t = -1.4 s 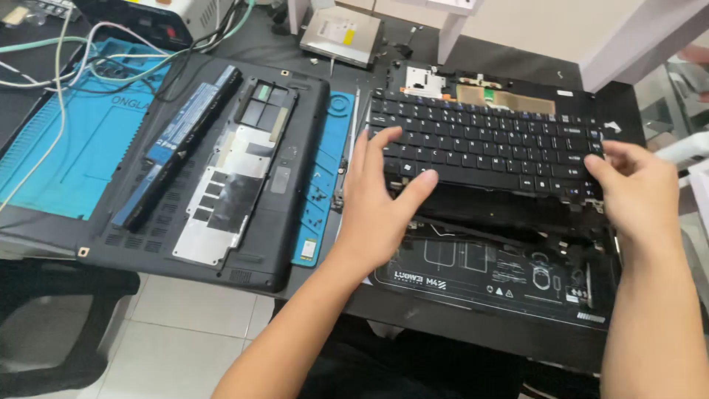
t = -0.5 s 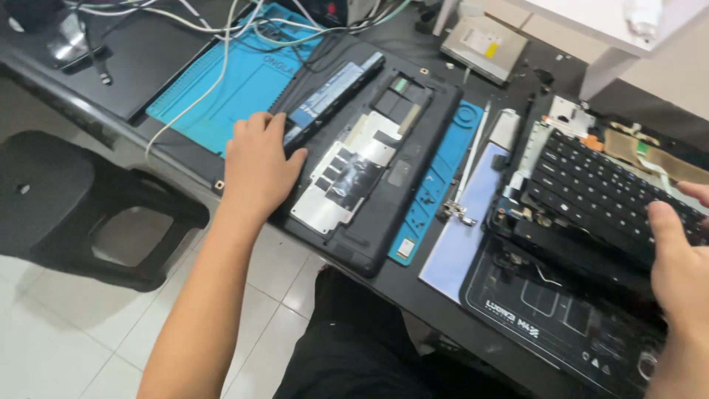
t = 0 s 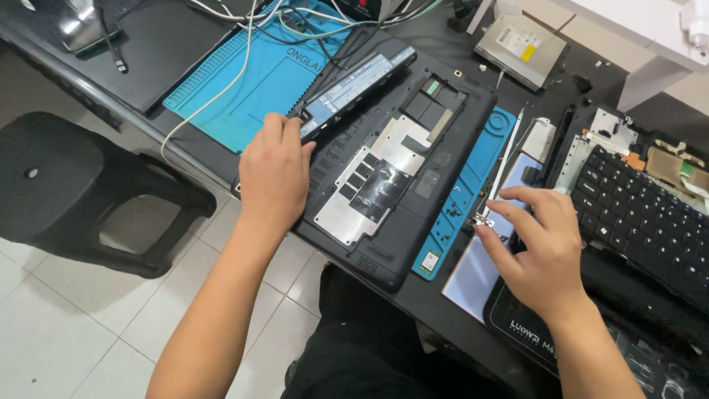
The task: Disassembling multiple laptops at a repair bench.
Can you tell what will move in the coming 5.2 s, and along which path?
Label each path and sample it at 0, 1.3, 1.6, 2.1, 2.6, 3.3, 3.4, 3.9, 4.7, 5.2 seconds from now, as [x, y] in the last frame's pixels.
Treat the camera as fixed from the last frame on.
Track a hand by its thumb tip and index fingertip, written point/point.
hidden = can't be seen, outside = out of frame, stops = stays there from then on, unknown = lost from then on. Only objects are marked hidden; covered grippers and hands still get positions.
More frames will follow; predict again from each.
black laptop keyboard: [654, 222] [654, 222] [654, 222] [654, 222] [654, 222] [654, 222] [654, 222] [654, 222] [657, 237] [660, 241]
blue and black laptop battery: [346, 94] [692, 200] [693, 203] [677, 193] [677, 193] [677, 193] [677, 193] [677, 193] [672, 211] [672, 215]
black and silver laptop access cover: [391, 161] [391, 161] [391, 161] [393, 150] [422, 138] [649, 265] [642, 260] [612, 259] [592, 266] [590, 265]
open black laptop chassis: [648, 238] [648, 238] [648, 238] [648, 238] [648, 238] [648, 238] [648, 238] [647, 253] [636, 255] [637, 259]
left hand: [314, 150]/[298, 128] [637, 184]/[652, 166] [638, 157]/[642, 126] [403, 206]/[372, 144] [397, 197]/[394, 116] [622, 272]/[681, 247] [619, 267]/[671, 243] [566, 193]/[535, 165] [554, 173]/[536, 165] [572, 182]/[540, 167]
right hand: [482, 228]/[492, 205] outside outside [515, 188]/[533, 164] [537, 162]/[580, 124] outside outside outside outside outside

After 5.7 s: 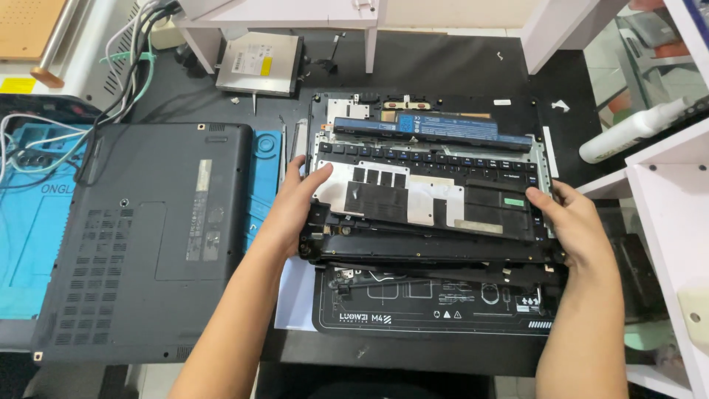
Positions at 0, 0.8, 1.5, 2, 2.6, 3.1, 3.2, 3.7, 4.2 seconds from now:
blue and black laptop battery: [433, 131] [440, 135] [441, 136] [437, 135] [431, 135] [432, 133] [429, 139] [430, 136] [421, 139]
black and silver laptop access cover: [423, 201] [438, 200] [439, 200] [431, 203] [426, 211] [422, 207] [421, 212] [422, 210] [417, 216]
pair of metal hinge brackets: [284, 161] [284, 161] [269, 193] [368, 118] [442, 177] [436, 184] [435, 190] [434, 191] [427, 195]
left hand: [323, 165]/[307, 155] [275, 284]/[279, 242] [256, 278]/[255, 261] [308, 255]/[319, 229] [345, 195]/[367, 189] [335, 192]/[356, 144] [294, 175]/[275, 137] [298, 183]/[286, 174] [296, 190]/[294, 186]

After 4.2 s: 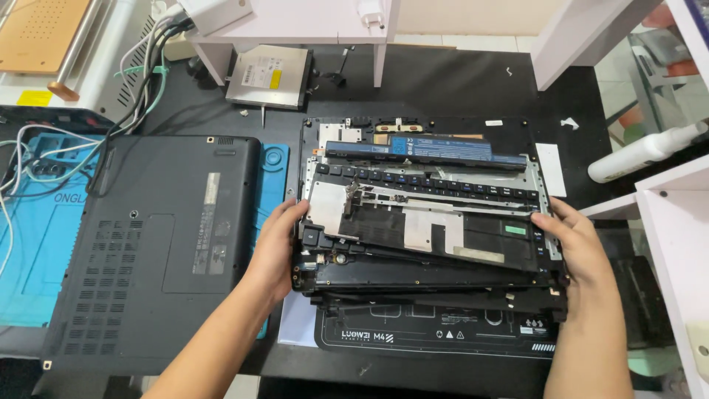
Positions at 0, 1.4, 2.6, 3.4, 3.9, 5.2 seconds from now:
black laptop keyboard: [427, 186] [423, 197] [444, 195] [436, 220] [477, 209] outside
blue and black laptop battery: [427, 152] [429, 153] [459, 144] [487, 182] [560, 163] outside
black and silver laptop access cover: [421, 227] [428, 247] [450, 249] [450, 264] [560, 225] hidden
pair of metal hinge brackets: [432, 206] [443, 220] [468, 223] [474, 230] [609, 181] hidden
open black laptop chassis: [427, 211] [424, 216] [436, 209] [441, 230] [476, 221] outside
left hand: [300, 203]/[299, 197] [321, 227]/[323, 209] [293, 204]/[313, 184] [343, 206]/[305, 160] [401, 104]/[342, 36] unknown
right hand: [535, 218]/[532, 198] [552, 224]/[542, 196] [576, 226]/[552, 193] [582, 204]/[562, 186] outside unknown

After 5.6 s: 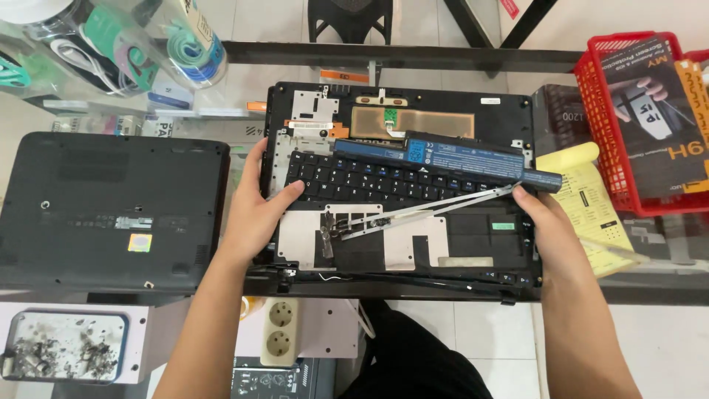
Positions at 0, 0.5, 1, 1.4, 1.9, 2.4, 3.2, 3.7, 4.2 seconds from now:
blue and black laptop battery: [448, 161] [439, 160] [436, 178] [436, 178] [436, 178] [436, 178] hidden hidden hidden
black and silver laptop access cover: [401, 239] [395, 240] [408, 261] [408, 261] [408, 261] hidden hidden hidden hidden
pair of metal hinge brackets: [419, 212] [416, 216] [423, 235] [423, 235] [423, 235] hidden hidden hidden hidden
small black laptop with hologram sticker: [111, 213] [111, 213] [111, 213] [111, 213] [128, 217] [119, 221] outside outside outside
left hand: [301, 186]/[268, 137] [299, 188]/[265, 144] [283, 196]/[254, 152] [71, 236]/[29, 232] [94, 306]/[79, 306] [60, 353]/[61, 339] outside outside outside
right hand: [519, 191]/[513, 177] [537, 197]/[516, 188] [488, 249]/[504, 207] [170, 166]/[187, 130] [140, 172]/[188, 153] [109, 175]/[172, 156] outside outside outside

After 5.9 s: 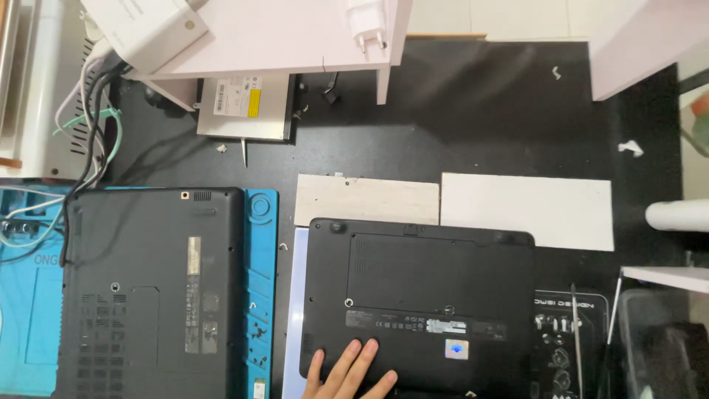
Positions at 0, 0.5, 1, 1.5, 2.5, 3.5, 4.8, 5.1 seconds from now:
small black laptop with hologram sticker: [419, 310] [450, 311] stops
blue-handled screwdriver: [609, 344] [609, 344] [609, 344] [703, 386] outside outside outside outside
left hand: outside/[392, 371] outside/[409, 370] outside outside outside outside outside outside

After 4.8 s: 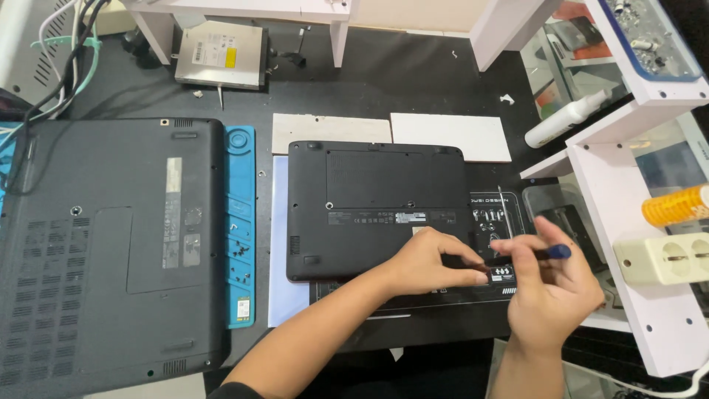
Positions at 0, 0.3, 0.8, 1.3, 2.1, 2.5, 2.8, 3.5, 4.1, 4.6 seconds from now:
blue-handled screwdriver: [515, 257] [513, 255] [518, 252] [507, 253] [530, 258] [517, 256] [515, 257] [588, 265] [509, 258] [488, 267]
left hand: [476, 276]/[481, 267] [474, 272]/[477, 266] [473, 270]/[479, 261] [471, 276]/[470, 265] [447, 236]/[465, 231] [461, 253]/[474, 248] [463, 257]/[476, 251] [467, 264]/[472, 251] [473, 273]/[463, 263] [468, 284]/[458, 276]
right hand: [518, 244]/[536, 220] [511, 246]/[516, 213] [515, 240]/[530, 217] [499, 249]/[522, 221] [552, 251]/[567, 224] [537, 249]/[550, 222] [536, 250]/[549, 223] [636, 267]/[656, 246] [499, 259]/[502, 257] [475, 280]/[473, 275]

